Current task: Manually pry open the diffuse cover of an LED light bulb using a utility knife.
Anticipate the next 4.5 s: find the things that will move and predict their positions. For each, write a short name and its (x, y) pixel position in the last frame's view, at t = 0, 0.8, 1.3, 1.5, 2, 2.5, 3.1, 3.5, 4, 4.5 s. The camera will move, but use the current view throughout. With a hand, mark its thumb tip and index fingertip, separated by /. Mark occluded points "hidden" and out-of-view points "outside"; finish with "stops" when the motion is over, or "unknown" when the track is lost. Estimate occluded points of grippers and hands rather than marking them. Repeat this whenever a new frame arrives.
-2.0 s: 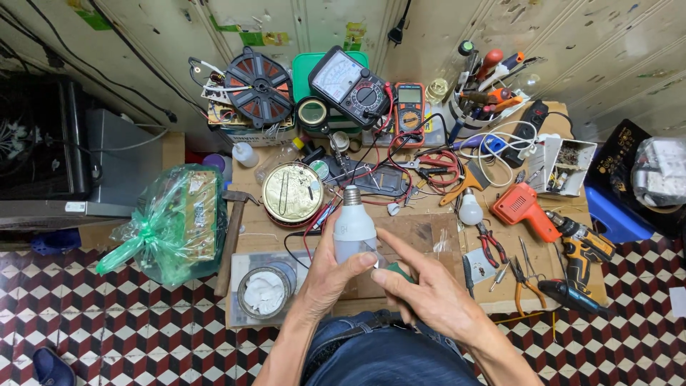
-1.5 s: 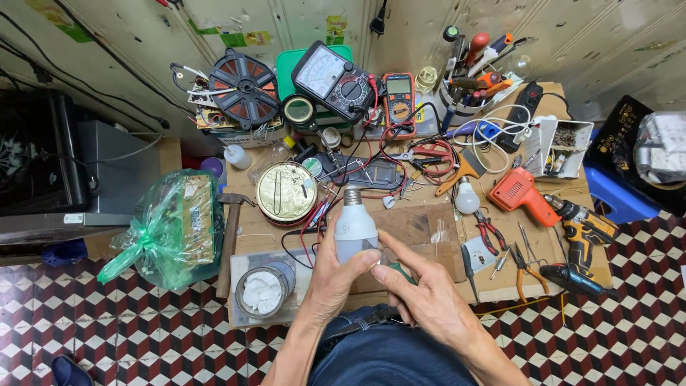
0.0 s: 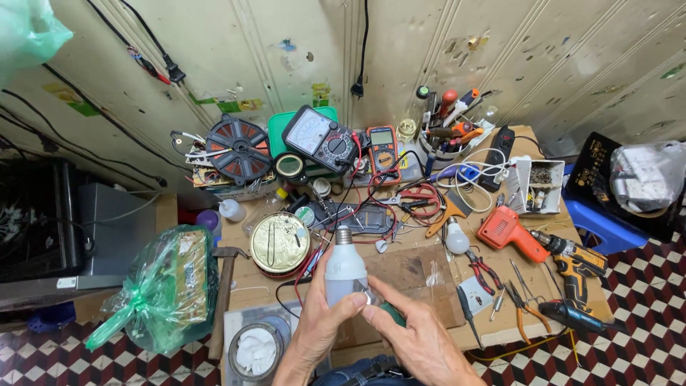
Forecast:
large white LED bulb: (345, 268) (348, 271) (339, 279) (337, 279) (334, 280) (321, 282) (336, 279) (337, 275) stops
green utility knife: (390, 311) (394, 310) (388, 313) (388, 314) (389, 316) (375, 316) (385, 317) (390, 313) stops
left hand: (361, 298)/(344, 247) (369, 294)/(344, 251) (350, 304)/(340, 258) (358, 309)/(346, 259) (359, 306)/(343, 262) (343, 305)/(327, 261) (360, 301)/(342, 259) (360, 297)/(344, 259) (362, 296)/(346, 261) (352, 289)/(346, 259)

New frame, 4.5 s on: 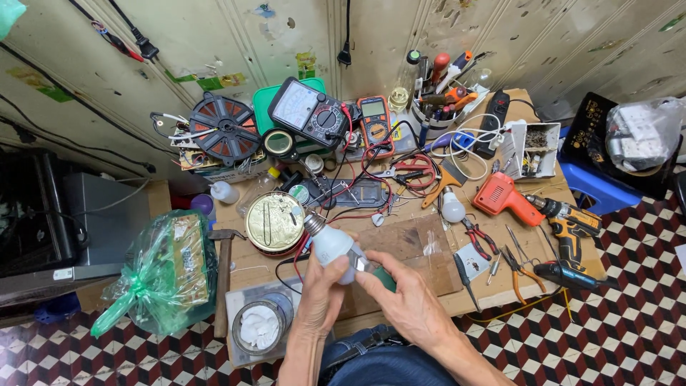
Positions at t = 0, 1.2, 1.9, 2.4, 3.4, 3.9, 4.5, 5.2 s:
large white LED bulb: (331, 244) (339, 258) (340, 257) (340, 257) (339, 256) (340, 254) (340, 247) (340, 246)
left hand: (345, 258)/(338, 229) (312, 238)/(330, 239) (324, 233)/(341, 240) (318, 236)/(337, 240) (321, 231)/(342, 239) (325, 226)/(348, 239) (326, 218)/(338, 228) (311, 227)/(333, 230)
right hand: (361, 278)/(366, 255) (361, 285)/(367, 256) (359, 288)/(365, 267) (361, 283)/(362, 261) (359, 283)/(357, 266) (360, 284)/(357, 272) (353, 279)/(359, 260) (354, 272)/(360, 249)

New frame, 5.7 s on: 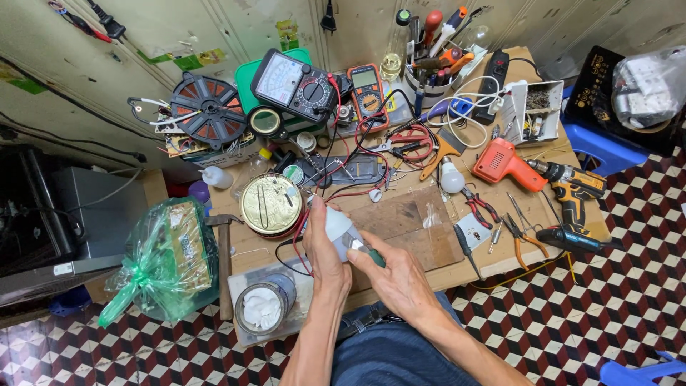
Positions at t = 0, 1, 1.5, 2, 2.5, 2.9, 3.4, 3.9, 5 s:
left hand: (313, 202)/(335, 209) (311, 209)/(332, 213) (326, 204)/(344, 216) (313, 206)/(337, 212) (320, 203)/(343, 213) (331, 200)/(349, 216) (309, 211)/(338, 218) (303, 206)/(329, 209) (304, 192)/(327, 205)
right hand: (353, 256)/(357, 234) (356, 252)/(355, 228) (360, 263)/(358, 247) (362, 253)/(359, 230) (359, 257)/(362, 240) (363, 263)/(364, 248) (355, 256)/(358, 236) (353, 251)/(358, 224) (353, 249)/(360, 225)

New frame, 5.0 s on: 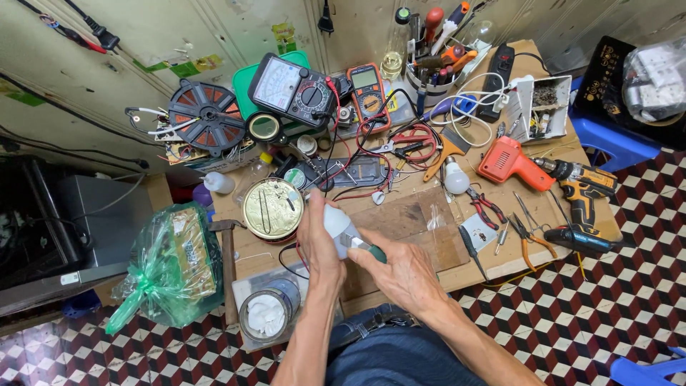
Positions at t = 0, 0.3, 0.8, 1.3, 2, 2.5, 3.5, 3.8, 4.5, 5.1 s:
large white LED bulb: (337, 225) (338, 226) (342, 226) (347, 231) (352, 234) (356, 219) (345, 229) (341, 229) (335, 224) (342, 221)
green utility knife: (376, 253) (377, 253) (381, 253) (383, 252) (388, 251) (410, 262) (379, 252) (372, 254) (375, 253) (382, 248)
left hand: (305, 197)/(328, 209) (312, 198)/(333, 208) (322, 193)/(341, 209) (339, 191)/(353, 213) (335, 199)/(353, 217) (349, 209)/(363, 207) (332, 202)/(344, 209) (323, 200)/(339, 208) (305, 200)/(327, 209) (315, 193)/(334, 204)
right hand: (356, 255)/(363, 229) (356, 253)/(360, 228) (359, 255)/(364, 236) (361, 253)/(357, 247) (367, 252)/(366, 243) (379, 227)/(378, 241) (367, 260)/(376, 239) (355, 259)/(360, 228) (354, 253)/(361, 220) (361, 250)/(367, 224)

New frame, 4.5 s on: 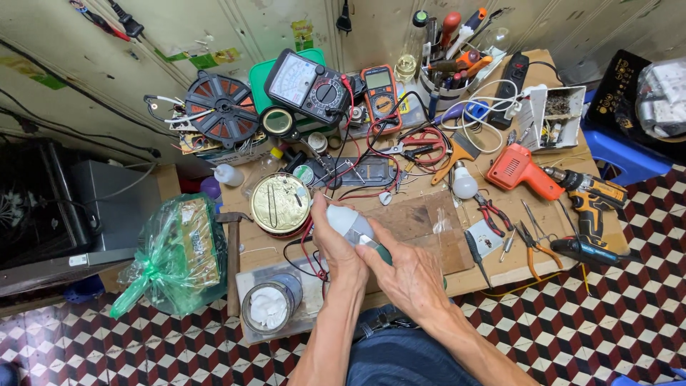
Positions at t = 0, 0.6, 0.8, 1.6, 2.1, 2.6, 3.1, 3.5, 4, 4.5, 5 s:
large white LED bulb: (343, 222) (350, 219) (350, 218) (356, 218) (359, 224) (341, 238) (358, 239) (360, 241) (420, 221) (431, 225) (432, 216)
green utility knife: (382, 252) (389, 248) (389, 246) (397, 245) (392, 250) (378, 242) (379, 252) (396, 250) (466, 242) (481, 247) (478, 242)
left hand: (314, 197)/(336, 207) (325, 190)/(342, 202) (321, 193)/(341, 203) (330, 191)/(347, 202) (339, 193)/(355, 205) (315, 210)/(336, 214) (348, 218)/(357, 226) (354, 206)/(362, 221) (406, 180)/(418, 196) (403, 198)/(420, 207) (401, 189)/(421, 197)
right hand: (361, 251)/(369, 219) (368, 249)/(374, 223) (370, 243)/(378, 216) (377, 242)/(382, 216) (373, 250)/(384, 230) (364, 245)/(371, 232) (369, 257)/(378, 240) (382, 257)/(389, 234) (448, 255)/(437, 220) (462, 256)/(442, 216) (459, 244)/(447, 208)

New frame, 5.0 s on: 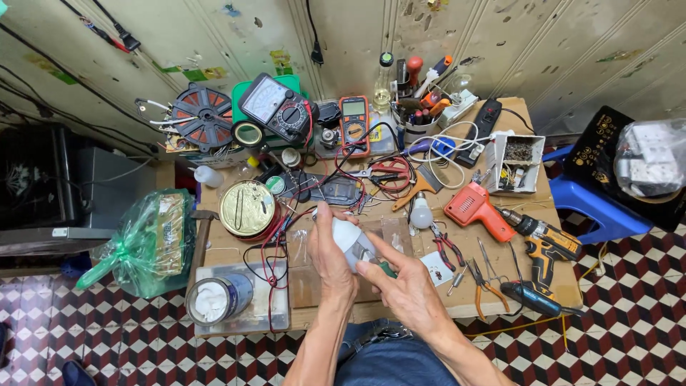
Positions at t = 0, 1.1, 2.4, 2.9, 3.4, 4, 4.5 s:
large white LED bulb: (347, 237) (343, 236) (339, 246) (324, 244) (323, 239) stops
green utility knife: (384, 268) (380, 259) (378, 262) (423, 273) (372, 260) (369, 270) (367, 272)
left hand: (319, 207)/(343, 218) (318, 206)/(339, 218) (324, 223)/(333, 229) (293, 215)/(317, 223) (299, 212)/(321, 216) (296, 211)/(324, 206) (299, 212)/(326, 208)
right hand: (360, 267)/(366, 232) (359, 263)/(357, 239) (361, 253)/(367, 246) (404, 240)/(404, 243) (359, 244)/(361, 223) (356, 279)/(361, 240) (351, 282)/(350, 240)

